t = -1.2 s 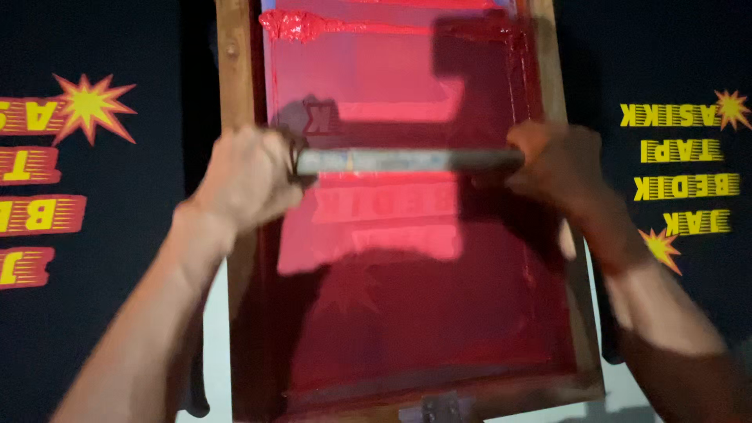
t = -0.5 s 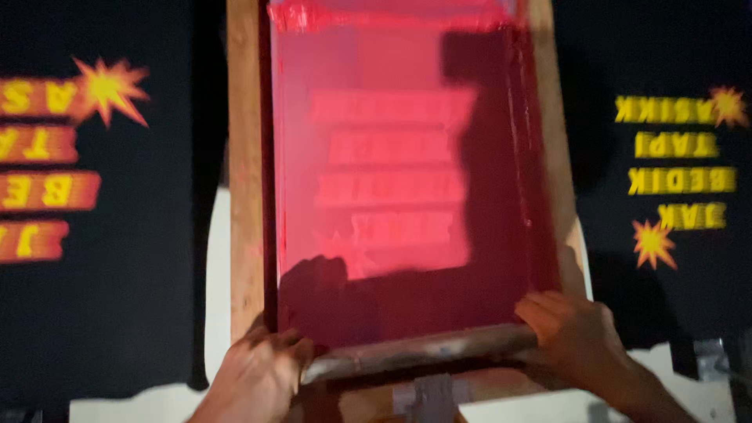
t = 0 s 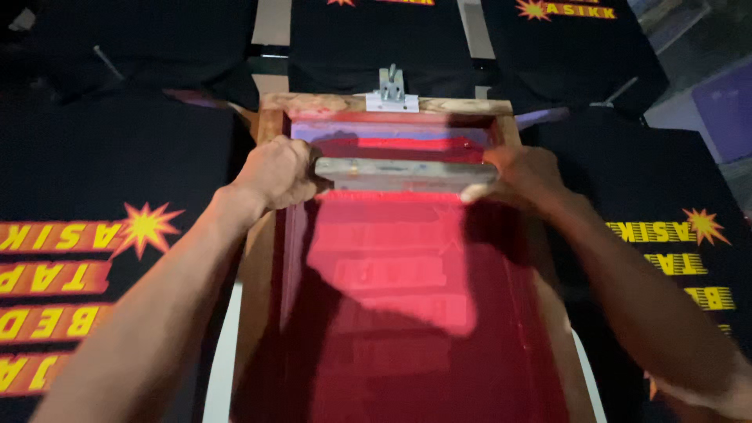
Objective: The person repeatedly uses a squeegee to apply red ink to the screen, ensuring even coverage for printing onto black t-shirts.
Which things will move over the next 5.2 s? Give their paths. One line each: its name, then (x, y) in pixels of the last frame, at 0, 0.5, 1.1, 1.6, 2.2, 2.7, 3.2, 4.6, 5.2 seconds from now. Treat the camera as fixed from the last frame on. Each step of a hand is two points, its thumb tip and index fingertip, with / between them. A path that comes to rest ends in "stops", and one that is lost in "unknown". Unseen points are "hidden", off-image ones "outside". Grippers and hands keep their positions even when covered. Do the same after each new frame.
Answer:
wooden squeegee: (405, 175) (399, 188) outside (402, 337) (393, 172) (406, 278) outside (408, 240) outside
left hand: (320, 193)/(307, 170) (330, 201)/(312, 192) outside (312, 368)/(300, 353) (331, 184)/(307, 180) (316, 300)/(310, 287) outside (312, 265)/(313, 248) outside
right hand: (471, 206)/(487, 190) (451, 211)/(491, 198) outside (521, 330)/(517, 328) (458, 184)/(481, 176) (495, 290)/(517, 279) outside (490, 263)/(497, 246) outside

